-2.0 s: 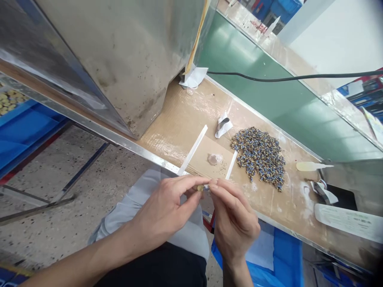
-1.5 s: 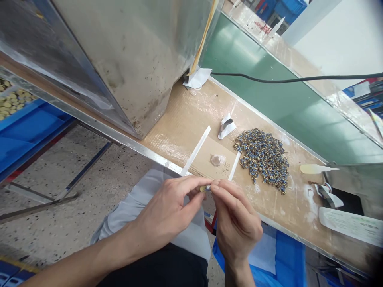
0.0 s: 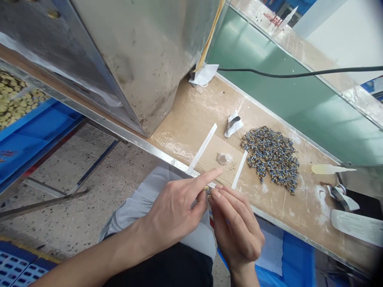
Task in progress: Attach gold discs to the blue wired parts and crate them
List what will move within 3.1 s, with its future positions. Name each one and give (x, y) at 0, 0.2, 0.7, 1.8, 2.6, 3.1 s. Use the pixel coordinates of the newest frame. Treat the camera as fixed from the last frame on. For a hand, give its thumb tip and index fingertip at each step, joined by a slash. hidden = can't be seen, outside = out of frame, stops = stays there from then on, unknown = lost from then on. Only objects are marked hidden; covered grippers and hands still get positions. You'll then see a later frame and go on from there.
small gold disc: (208, 189) hidden hidden (233, 211) (255, 228) (251, 226)
small blue wired part: (209, 194) (213, 198) (216, 204) (231, 214) (252, 219) (248, 216)
left hand: (205, 191)/(223, 169) (204, 194)/(225, 174) (206, 200)/(231, 177) (234, 211)/(236, 188) (253, 227)/(255, 212) (250, 226)/(252, 208)
right hand: (213, 203)/(214, 197) (224, 198)/(222, 188) (218, 197)/(217, 193) (235, 213)/(238, 209) (262, 227)/(264, 223) (258, 224)/(259, 221)

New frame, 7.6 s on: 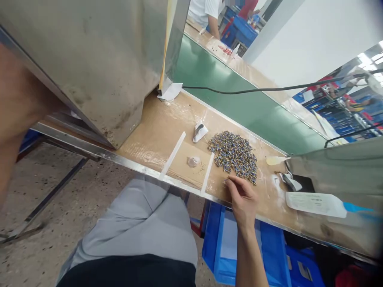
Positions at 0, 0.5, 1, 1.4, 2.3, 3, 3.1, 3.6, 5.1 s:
small gold disc: hidden hidden hidden hidden (158, 174) (165, 176) (165, 176) (164, 177) (179, 182)
small blue wired part: hidden (223, 179) (217, 181) (214, 180) (196, 160) (198, 156) (198, 155) (198, 156) (182, 181)
right hand: (229, 181)/(228, 177) (227, 182)/(225, 178) (222, 182)/(219, 180) (218, 181)/(215, 179) (202, 161)/(196, 160) (205, 157)/(199, 155) (205, 156)/(199, 155) (205, 155)/(199, 154) (189, 186)/(183, 182)

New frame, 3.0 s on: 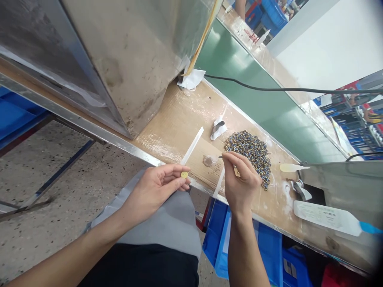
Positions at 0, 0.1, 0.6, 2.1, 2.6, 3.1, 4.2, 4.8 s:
small gold disc: (184, 175) (185, 174) (183, 176) (200, 184) (201, 185) (197, 188) (233, 215) hidden
small blue wired part: (221, 157) (221, 156) (220, 157) (205, 184) (203, 189) (200, 191) (231, 218) hidden
left hand: (190, 178)/(192, 170) (189, 178)/(193, 170) (192, 178)/(192, 175) (205, 188)/(210, 176) (201, 190)/(209, 179) (199, 192)/(207, 188) (233, 220)/(222, 214) (211, 220)/(203, 210)
right hand: (229, 159)/(223, 156) (228, 158)/(222, 156) (229, 157)/(221, 155) (211, 189)/(209, 187) (209, 198)/(205, 194) (201, 202)/(200, 200) (237, 223)/(240, 216) (260, 219)/(262, 222)

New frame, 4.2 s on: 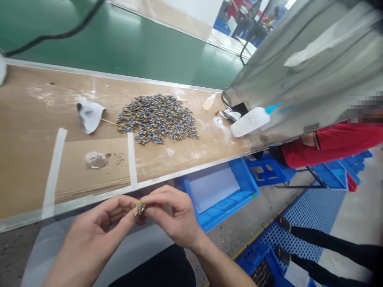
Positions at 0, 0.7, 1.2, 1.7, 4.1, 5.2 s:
left hand: (145, 209)/(141, 209) (147, 218)/(146, 210) (139, 223)/(141, 216) (124, 221)/(128, 217) unknown
right hand: (140, 214)/(136, 205) (225, 161)/(228, 162) (223, 164)/(227, 161) (237, 157)/(235, 159) (161, 157)/(159, 155) (150, 162)/(150, 157)

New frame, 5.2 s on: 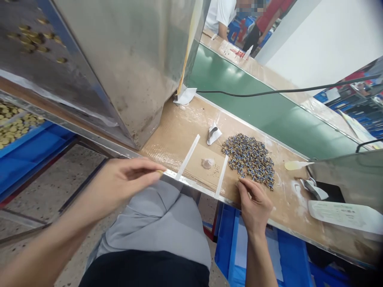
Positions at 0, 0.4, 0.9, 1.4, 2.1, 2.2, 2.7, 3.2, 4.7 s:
small gold disc: (162, 171) hidden hidden hidden (181, 172) (181, 172) (183, 173) (194, 178) (197, 184)
small blue wired part: hidden (234, 180) (229, 171) (212, 160) (211, 161) (214, 160) (214, 158) (204, 178) (199, 186)
left hand: (165, 177)/(167, 172) (183, 167)/(186, 168) (189, 171)/(193, 170) (187, 170)/(189, 171) (185, 172)/(189, 168) (186, 173)/(189, 169) (187, 174)/(190, 169) (199, 180)/(202, 174) (198, 188)/(205, 182)
right hand: (241, 184)/(240, 180) (239, 184)/(236, 180) (234, 174)/(232, 170) (219, 161)/(213, 160) (219, 162)/(212, 160) (221, 161)/(214, 158) (221, 159)/(215, 156) (211, 180)/(208, 176) (205, 195)/(200, 189)

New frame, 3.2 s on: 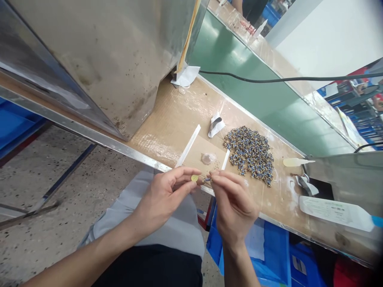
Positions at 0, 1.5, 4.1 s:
small gold disc: (194, 178) (199, 186) hidden
small blue wired part: (207, 179) (201, 189) hidden
left hand: (201, 182)/(204, 174) (199, 191)/(208, 184) (212, 227)/(203, 219)
right hand: (215, 181)/(213, 179) (206, 198)/(203, 196) (257, 214)/(262, 217)

